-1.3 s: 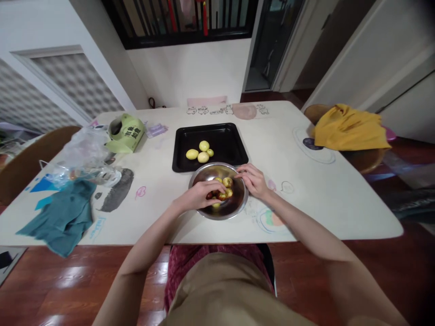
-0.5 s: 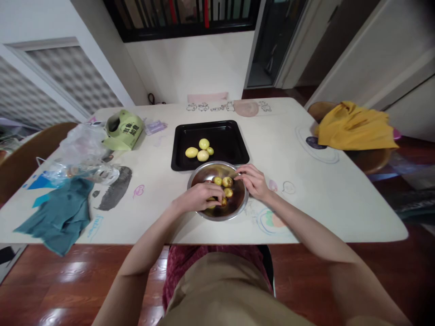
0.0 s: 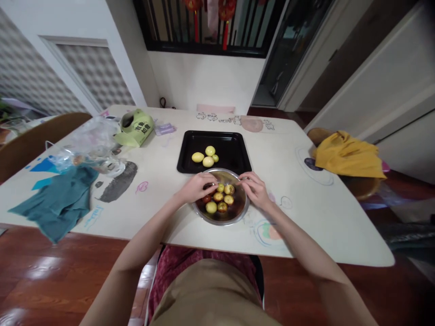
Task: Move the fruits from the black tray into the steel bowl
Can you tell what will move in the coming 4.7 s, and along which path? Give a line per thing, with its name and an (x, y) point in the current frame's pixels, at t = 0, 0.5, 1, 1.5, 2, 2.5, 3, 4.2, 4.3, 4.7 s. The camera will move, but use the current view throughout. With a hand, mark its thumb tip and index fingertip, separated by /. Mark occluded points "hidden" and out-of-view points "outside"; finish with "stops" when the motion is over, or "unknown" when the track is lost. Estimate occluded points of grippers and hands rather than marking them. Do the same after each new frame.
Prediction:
large oval yellow fruit: (198, 157) (198, 157) (198, 157) (198, 157) (198, 157) (198, 157) (198, 157) (198, 157) (200, 157) (218, 185)
small green jujube: (215, 158) (215, 158) (224, 162) (235, 196) (231, 207) stops
left hand: (218, 187)/(218, 189) (217, 183)/(219, 185) (217, 183)/(219, 186) (218, 183)/(218, 186) (217, 183)/(218, 185) (217, 183)/(217, 186) (213, 177)/(215, 178) (201, 162)/(199, 154) (204, 164)/(201, 154) (219, 193)/(223, 180)
right hand: (243, 183)/(236, 186) (220, 163)/(213, 158) (223, 166)/(218, 161) (235, 202)/(226, 196) (231, 215)/(223, 208) (231, 210)/(226, 209) (230, 204)/(225, 206) (240, 197)/(232, 202) stops

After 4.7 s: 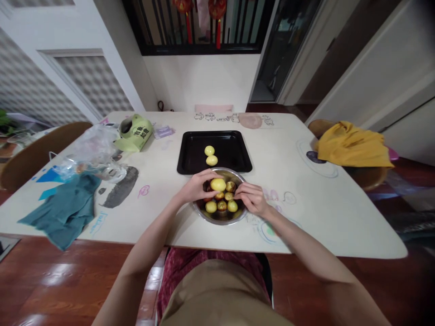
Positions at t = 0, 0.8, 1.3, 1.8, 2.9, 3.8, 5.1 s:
large pale yellow fruit: (211, 160) (211, 160) (211, 160) (213, 160) (214, 190) (217, 199) (217, 199)
left hand: (220, 192)/(223, 180) (221, 197)/(224, 181) (206, 168)/(212, 163) (214, 164)/(219, 159) (214, 198)/(218, 187) (218, 209)/(222, 201) (212, 188)/(218, 186)
right hand: (241, 195)/(233, 201) (241, 196)/(232, 201) (240, 196)/(233, 201) (241, 196)/(234, 201) (240, 197)/(234, 202) (240, 197)/(233, 202) (210, 157)/(205, 149)

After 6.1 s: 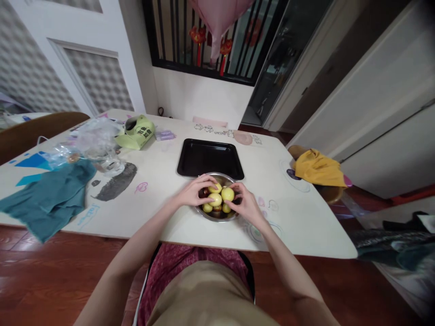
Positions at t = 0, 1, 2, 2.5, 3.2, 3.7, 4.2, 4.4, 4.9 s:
steel bowl: (218, 197) (218, 197) (218, 197) (219, 196) (220, 161) (218, 153) (223, 151) (228, 150) (241, 151)
large oval yellow fruit: (215, 187) (215, 187) (215, 187) (215, 188) (216, 155) (191, 155) stops
large pale yellow fruit: (215, 199) (215, 199) (215, 199) (215, 199) (215, 163) (207, 160) (192, 164) stops
large yellow-green fruit: (228, 194) (227, 195) (227, 195) (228, 195) (226, 159) (214, 155) (211, 162) (212, 169) (212, 169)
small green jujube: (226, 207) (226, 207) (226, 207) (227, 208) (227, 168) hidden hidden hidden (224, 161)
small yellow-green jujube: (207, 207) (207, 207) (207, 207) (208, 206) (212, 170) hidden hidden hidden (214, 165)
dark red jujube: (205, 192) (205, 192) (205, 192) (202, 200) hidden hidden hidden hidden (204, 160)
red-brown jujube: hidden (207, 191) (207, 191) (206, 193) hidden hidden (206, 156) (198, 158) (198, 158)
left hand: (216, 201)/(218, 192) (209, 182)/(213, 181) (202, 173)/(208, 174) (205, 177)/(210, 178) (207, 178)/(209, 163) (209, 180)/(211, 168) (210, 183)/(212, 171) stops
right hand: (225, 201)/(229, 190) (235, 193)/(236, 188) (244, 191)/(239, 191) (232, 198)/(231, 202) (231, 161)/(230, 163) (229, 147)/(228, 151) (234, 142)/(235, 146) (238, 141)/(239, 144) (253, 144)/(254, 145)

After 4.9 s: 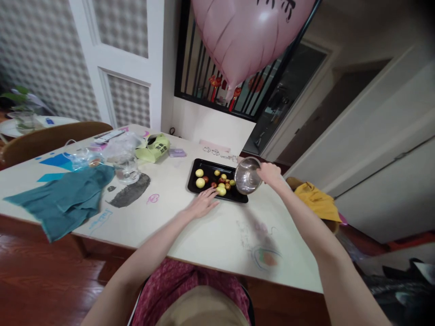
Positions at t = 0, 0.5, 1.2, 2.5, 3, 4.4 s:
steel bowl: (248, 176) (231, 213) (223, 220) stops
small green jujube: (232, 183) (231, 181) (229, 179) (224, 210) (229, 224) (229, 224)
left hand: (218, 202)/(220, 192) (210, 187)/(212, 179) (208, 189)/(215, 187) (210, 200)/(216, 203) stops
right hand: (259, 171)/(259, 172) (244, 206)/(245, 208) (230, 184)/(226, 177) (221, 219)/(215, 212) (230, 196)/(226, 193) (230, 195)/(226, 190)

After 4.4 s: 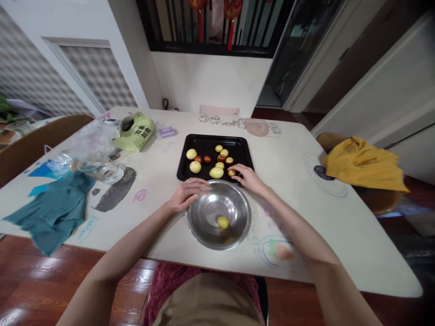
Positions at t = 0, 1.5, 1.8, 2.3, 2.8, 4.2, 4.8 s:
mottled yellow-brown jujube: (232, 173) hidden (227, 205) stops
speckled yellow jujube: (229, 160) (229, 160) (229, 160) (229, 160) (231, 168) (222, 216) (222, 215)
left hand: (198, 198)/(210, 195) (198, 198)/(210, 196) (198, 198)/(210, 197) (198, 196)/(210, 195) (198, 196)/(210, 196) (198, 195)/(210, 194) (203, 165)/(206, 155)

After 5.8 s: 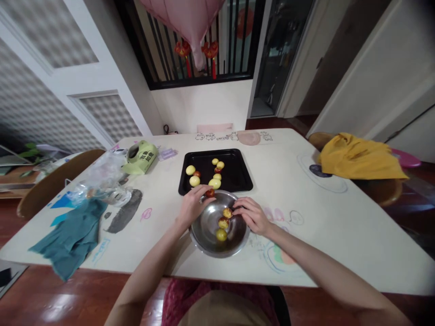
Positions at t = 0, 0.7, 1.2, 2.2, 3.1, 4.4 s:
small yellow-green jujube: (217, 177) (217, 177) (217, 177) (217, 177) (226, 179) (207, 220)
dark red jujube: (210, 193) (216, 213) (216, 211) stops
left hand: (214, 197)/(214, 188) (216, 216)/(224, 210) (215, 214)/(220, 210) (206, 198)/(211, 198) (204, 200)/(210, 202) (202, 199)/(207, 202)
right hand: (242, 214)/(232, 217) (242, 214)/(232, 216) (242, 214)/(233, 217) (225, 177)/(215, 173) (226, 183)/(220, 178) (221, 184)/(216, 182)

